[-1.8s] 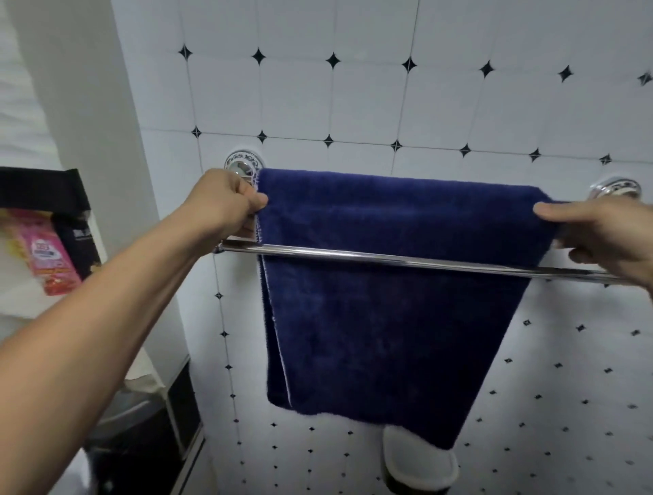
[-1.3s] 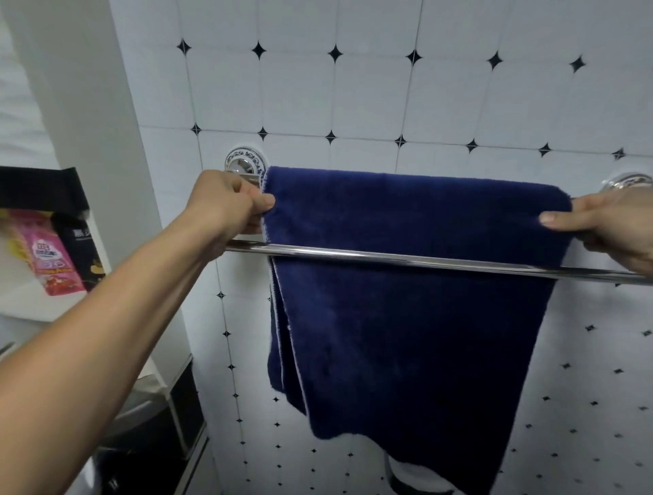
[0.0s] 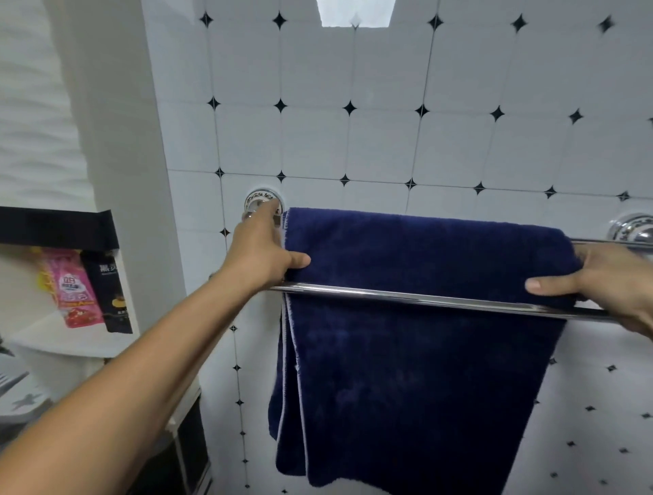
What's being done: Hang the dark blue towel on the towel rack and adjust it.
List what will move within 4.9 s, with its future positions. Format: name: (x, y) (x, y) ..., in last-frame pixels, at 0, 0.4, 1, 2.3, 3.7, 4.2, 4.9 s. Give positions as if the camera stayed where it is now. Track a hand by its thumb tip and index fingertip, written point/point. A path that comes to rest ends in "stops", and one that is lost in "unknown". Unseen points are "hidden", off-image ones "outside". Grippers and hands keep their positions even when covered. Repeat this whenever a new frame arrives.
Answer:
dark blue towel: (413, 347) (404, 346) (404, 338) (399, 359) (426, 437) stops
left hand: (309, 261)/(284, 210) (299, 238)/(297, 223) (284, 234)/(272, 198) outside outside outside outside
right hand: (528, 299)/(519, 271) (510, 266)/(523, 261) (566, 277)/(585, 268) outside outside outside outside

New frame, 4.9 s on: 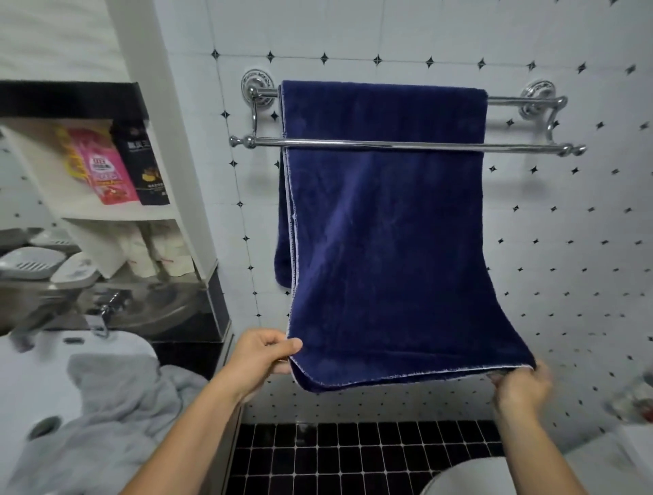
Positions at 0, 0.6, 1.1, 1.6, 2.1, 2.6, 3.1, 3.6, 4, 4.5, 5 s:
dark blue towel: (388, 235) (375, 250) (363, 227) (367, 216) (357, 207) (353, 207) (355, 193) (360, 193) (362, 191) (363, 187) (380, 189)
left hand: (299, 346)/(294, 354) (289, 368)/(283, 363) (295, 361)/(298, 354) (305, 337)/(301, 340) (290, 338)/(293, 339) (285, 330)/(289, 334) (289, 317)/(290, 320) (293, 301)/(290, 304) (296, 288)/(293, 289) (296, 158)/(291, 147) (299, 143)/(295, 139)
right hand: (513, 368)/(515, 350) (473, 382)/(474, 380) (452, 327)/(451, 310) (322, 130)/(305, 116) (287, 100)/(280, 91) (287, 76)/(284, 67) (319, 81)/(335, 96) (334, 109)/(332, 93) (335, 80)/(348, 97) (469, 90)/(483, 123) (474, 84)/(480, 93)

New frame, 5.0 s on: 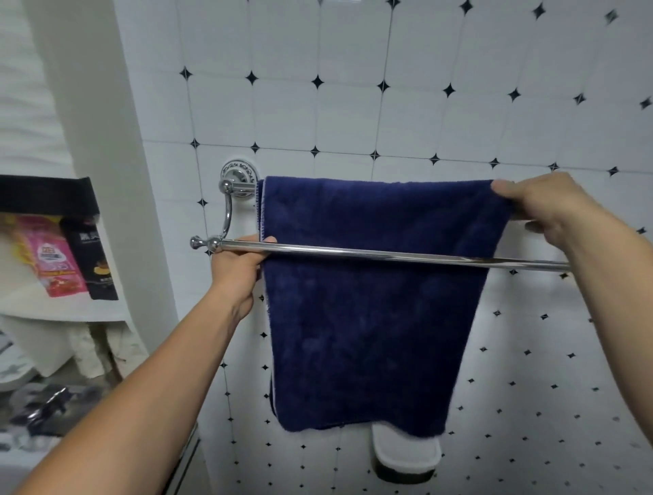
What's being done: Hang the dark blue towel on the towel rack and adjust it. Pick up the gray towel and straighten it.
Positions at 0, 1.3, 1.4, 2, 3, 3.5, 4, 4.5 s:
dark blue towel: (372, 301) (367, 302) (369, 307) (363, 276) stops
gray towel: hidden hidden hidden outside outside outside outside (455, 490)
left hand: (276, 241)/(271, 237) (277, 250)/(274, 240) (274, 264)/(268, 250) outside outside (127, 440)/(164, 415) (375, 363)/(418, 377) (391, 396)/(408, 375)
right hand: (485, 186)/(493, 196) (479, 207)/(501, 199) (474, 205)/(493, 195) (130, 458)/(142, 449) outside (179, 482)/outside (426, 364)/(449, 391) (534, 331)/(524, 351)

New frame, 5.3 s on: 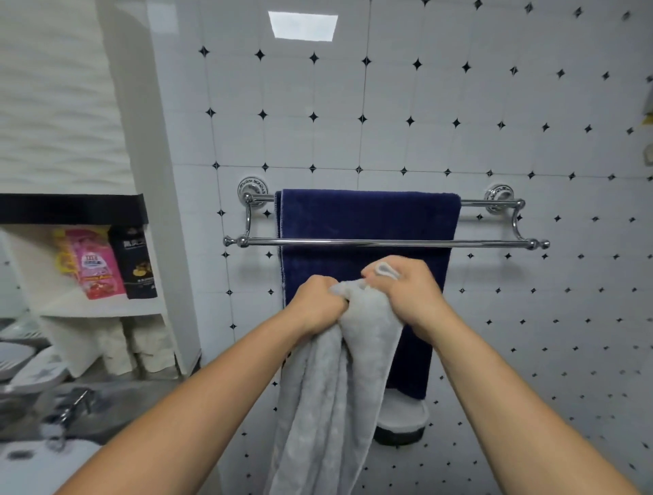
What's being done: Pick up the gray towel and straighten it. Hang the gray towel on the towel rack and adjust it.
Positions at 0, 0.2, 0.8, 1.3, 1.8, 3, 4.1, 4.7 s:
gray towel: (335, 388) (340, 388) (362, 399) (342, 395) (310, 382) (349, 397) (306, 398) (311, 390)
left hand: (346, 304)/(340, 306) (332, 348)/(320, 336) (239, 378)/(224, 379) (307, 282)/(315, 282) (313, 328)/(317, 320) (330, 272)/(350, 276) (263, 252)/(273, 250) (234, 276)/(244, 274)
right hand: (362, 277)/(361, 279) (414, 251)/(414, 245) (471, 222)/(464, 222) (417, 252)/(406, 247) (348, 263)/(340, 252) (345, 282)/(341, 267) (373, 444)/(371, 427) (433, 325)/(439, 325)

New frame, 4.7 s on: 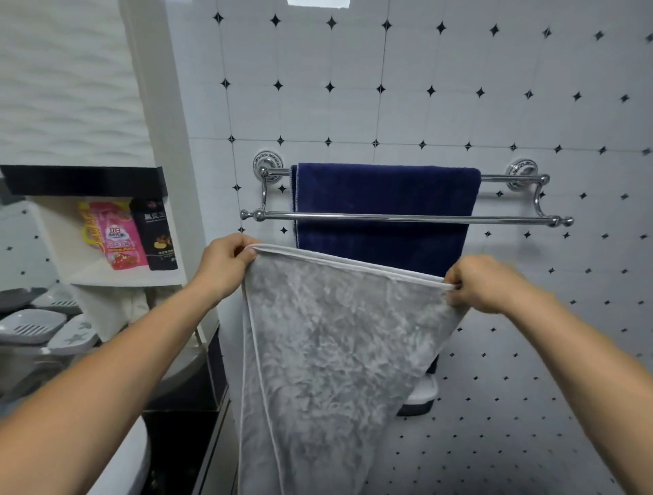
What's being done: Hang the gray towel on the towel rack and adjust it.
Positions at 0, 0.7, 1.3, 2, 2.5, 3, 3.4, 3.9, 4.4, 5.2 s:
gray towel: (326, 357) (346, 380) (337, 401) (313, 492) (338, 431) (300, 384) (331, 410) (342, 412) (325, 427) (331, 415)
left hand: (252, 248)/(261, 247) (240, 269)/(254, 261) (245, 269)/(250, 272) (235, 382)/(244, 393) (223, 336)/(234, 336) (223, 290)/(232, 287) (238, 318)/(245, 320) (239, 330)/(246, 331) (252, 334)/(258, 336) (244, 306)/(246, 307)
right hand: (449, 299)/(454, 299) (406, 338)/(418, 337) (401, 333)/(420, 324) (432, 405)/(448, 407) (437, 348)/(438, 358) (432, 319)/(447, 326) (435, 323)/(452, 332) (433, 319)/(448, 324) (422, 346)/(437, 349) (437, 346)/(449, 340)

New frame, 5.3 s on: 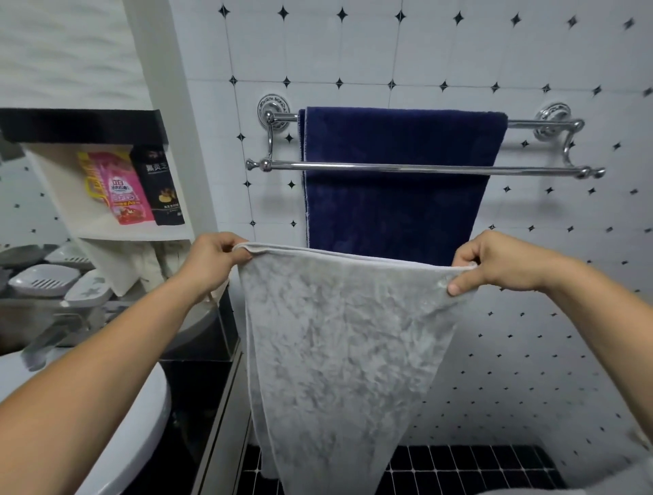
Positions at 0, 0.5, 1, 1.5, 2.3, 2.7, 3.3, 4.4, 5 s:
gray towel: (342, 357) (341, 316) (384, 262) (407, 241) (395, 258) (393, 270) (382, 258) (392, 256) (381, 252)
left hand: (250, 254)/(253, 253) (258, 216)/(256, 221) (309, 183)/(308, 179) (314, 163)/(320, 146) (328, 153)/(310, 166) (329, 151)/(324, 170) (318, 298)/(316, 312) (312, 189)/(317, 188) (279, 146)/(318, 155)
right hand: (445, 295)/(464, 287) (455, 226)/(463, 221) (477, 185)/(473, 184) (518, 141)/(508, 147) (491, 156)/(497, 177) (493, 167)/(504, 182) (458, 307)/(471, 327) (472, 213)/(466, 218) (474, 154)/(467, 163)

